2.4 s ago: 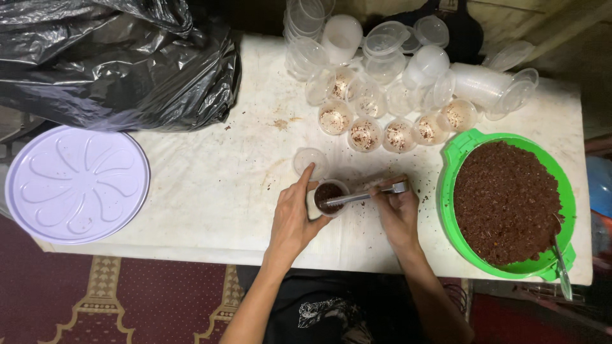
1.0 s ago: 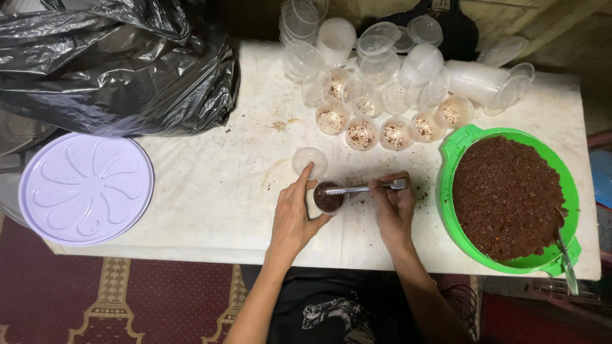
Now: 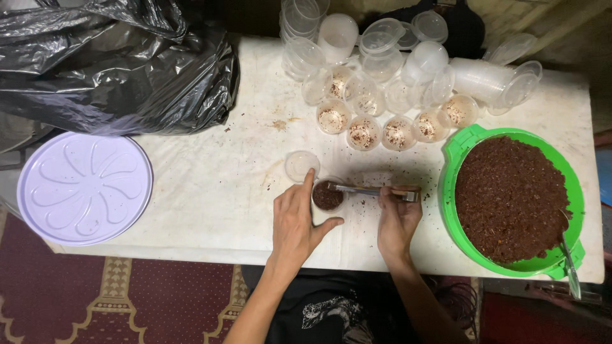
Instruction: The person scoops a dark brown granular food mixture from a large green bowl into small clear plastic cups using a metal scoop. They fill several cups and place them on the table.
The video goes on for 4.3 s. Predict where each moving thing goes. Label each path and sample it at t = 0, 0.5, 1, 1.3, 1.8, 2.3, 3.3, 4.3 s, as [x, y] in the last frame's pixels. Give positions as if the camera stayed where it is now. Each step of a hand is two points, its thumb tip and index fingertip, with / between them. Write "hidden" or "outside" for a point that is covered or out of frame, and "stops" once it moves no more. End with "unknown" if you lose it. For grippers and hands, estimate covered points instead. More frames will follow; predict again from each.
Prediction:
left hand: [342, 222]/[311, 170] [311, 216]/[332, 167] [325, 215]/[325, 173] [330, 211]/[318, 179] [330, 211]/[315, 181] [331, 213]/[316, 182] stops
right hand: [384, 190]/[395, 186] [388, 194]/[398, 189] [388, 194]/[399, 190] [377, 189]/[388, 186] [376, 187]/[386, 181] [370, 190]/[382, 184] [376, 190]/[385, 184] [375, 191]/[385, 184]

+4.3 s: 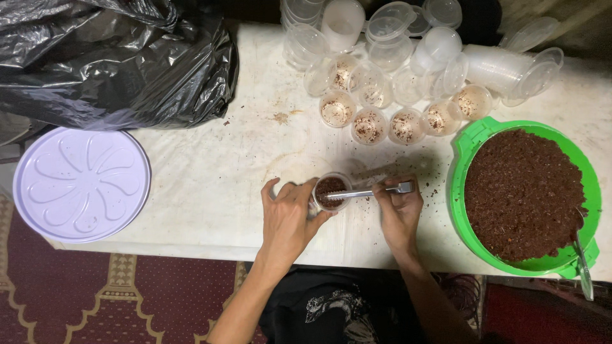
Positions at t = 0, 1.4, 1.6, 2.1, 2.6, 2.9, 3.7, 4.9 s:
metal tongs: [369, 192] [381, 193] [382, 209] [366, 210] [362, 205] stops
right hand: [379, 188]/[389, 181] [390, 189]/[402, 182] [384, 212]/[401, 214] [369, 220]/[365, 210] [372, 213]/[357, 205] [376, 212]/[359, 205] [377, 212]/[362, 205] [367, 211]/[355, 198]

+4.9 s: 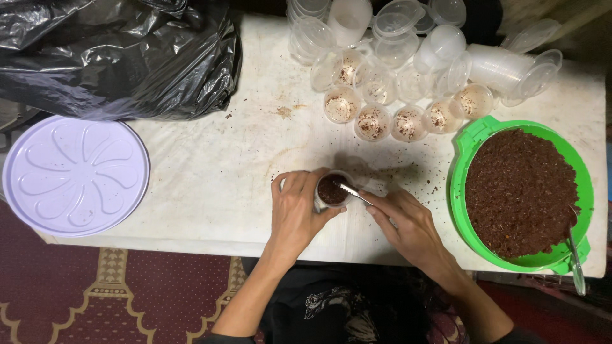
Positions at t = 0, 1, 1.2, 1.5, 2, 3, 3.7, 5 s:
clear lidded plastic cup of brown mixture: [334, 189] [335, 189] [335, 189] [335, 190] [337, 192] [333, 186] [336, 188] [415, 188]
metal tongs: [368, 201] [363, 201] [364, 202] [365, 203] [379, 205] [379, 195] [379, 186] [492, 199]
left hand: [342, 211]/[327, 171] [342, 212]/[327, 172] [340, 212]/[327, 172] [338, 212]/[328, 172] [330, 220]/[335, 154] [347, 205]/[319, 161] [340, 210]/[319, 146] [419, 208]/[396, 145]
right hand: [371, 207]/[358, 194] [362, 206]/[347, 198] [362, 209]/[348, 200] [365, 209]/[351, 201] [392, 206]/[370, 199] [387, 202]/[372, 190] [388, 187]/[379, 172] [508, 206]/[516, 199]

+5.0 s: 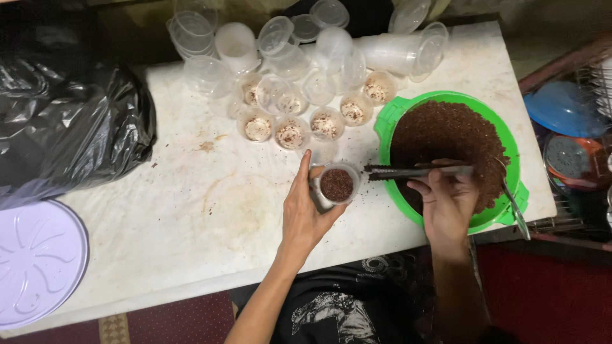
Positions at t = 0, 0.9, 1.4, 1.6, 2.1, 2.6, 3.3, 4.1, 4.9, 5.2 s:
clear lidded plastic cup of brown mixture: [337, 184] [361, 179] [366, 179] [364, 179] [368, 178] [371, 178] [365, 178] [378, 173] stops
metal tongs: [419, 173] [446, 185] [462, 168] [450, 161] [456, 163] [463, 166] [496, 187] [498, 147] [508, 182] [497, 181]
left hand: [347, 201]/[306, 150] [370, 198]/[339, 144] [378, 199]/[341, 140] [375, 198]/[342, 141] [380, 197]/[348, 138] [380, 197]/[353, 139] [375, 198]/[347, 142] [387, 192]/[359, 136] stops
right hand: [434, 175]/[439, 167] [436, 183]/[446, 183] [457, 168]/[470, 169] [440, 160]/[451, 158] [452, 160]/[461, 161] [458, 169]/[471, 164] [491, 187]/[505, 183] [492, 147]/[498, 141] [506, 180]/[514, 179] [490, 184]/[506, 179]

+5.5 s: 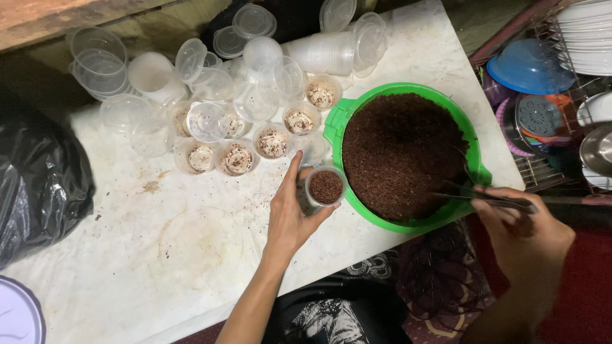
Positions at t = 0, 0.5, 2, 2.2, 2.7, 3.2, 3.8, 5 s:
metal tongs: [485, 199] [446, 180] [428, 187] [436, 188] [437, 186] [435, 180] [442, 211] [433, 167]
right hand: [479, 199]/[491, 194] [436, 180]/[446, 177] [415, 185]/[425, 186] [430, 184]/[439, 186] [429, 187]/[442, 182] [427, 180]/[435, 175] [425, 215]/[426, 206] [428, 165]/[437, 157]

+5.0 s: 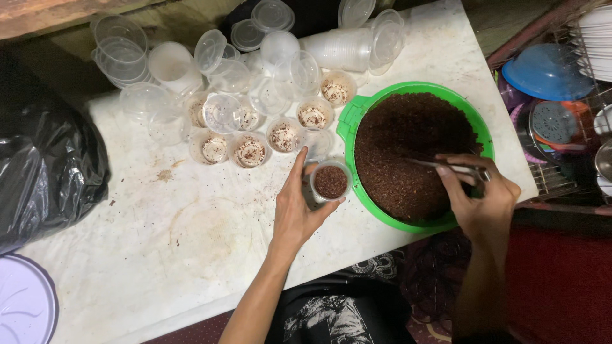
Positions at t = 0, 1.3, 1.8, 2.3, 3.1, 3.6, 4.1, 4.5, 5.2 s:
clear lidded plastic cup of brown mixture: [330, 182] [332, 182] [332, 182] [331, 181] [333, 181] [339, 182] [362, 174] [369, 176] [359, 177]
metal tongs: [447, 167] [462, 162] [478, 139] [458, 131] [459, 174] [478, 172] [480, 171] [433, 185] [423, 186]
left hand: [343, 199]/[303, 148] [347, 199]/[306, 148] [345, 199]/[305, 148] [345, 198]/[305, 147] [346, 199]/[308, 148] [351, 199]/[311, 147] [374, 193]/[336, 136] [381, 196]/[344, 135] [370, 192]/[336, 140]
right hand: [442, 166]/[451, 158] [453, 163]/[463, 154] [472, 135]/[485, 132] [456, 128]/[471, 122] [451, 177]/[462, 172] [483, 171]/[489, 169] [490, 170]/[498, 174] [437, 186]/[448, 183] [436, 183]/[447, 183]

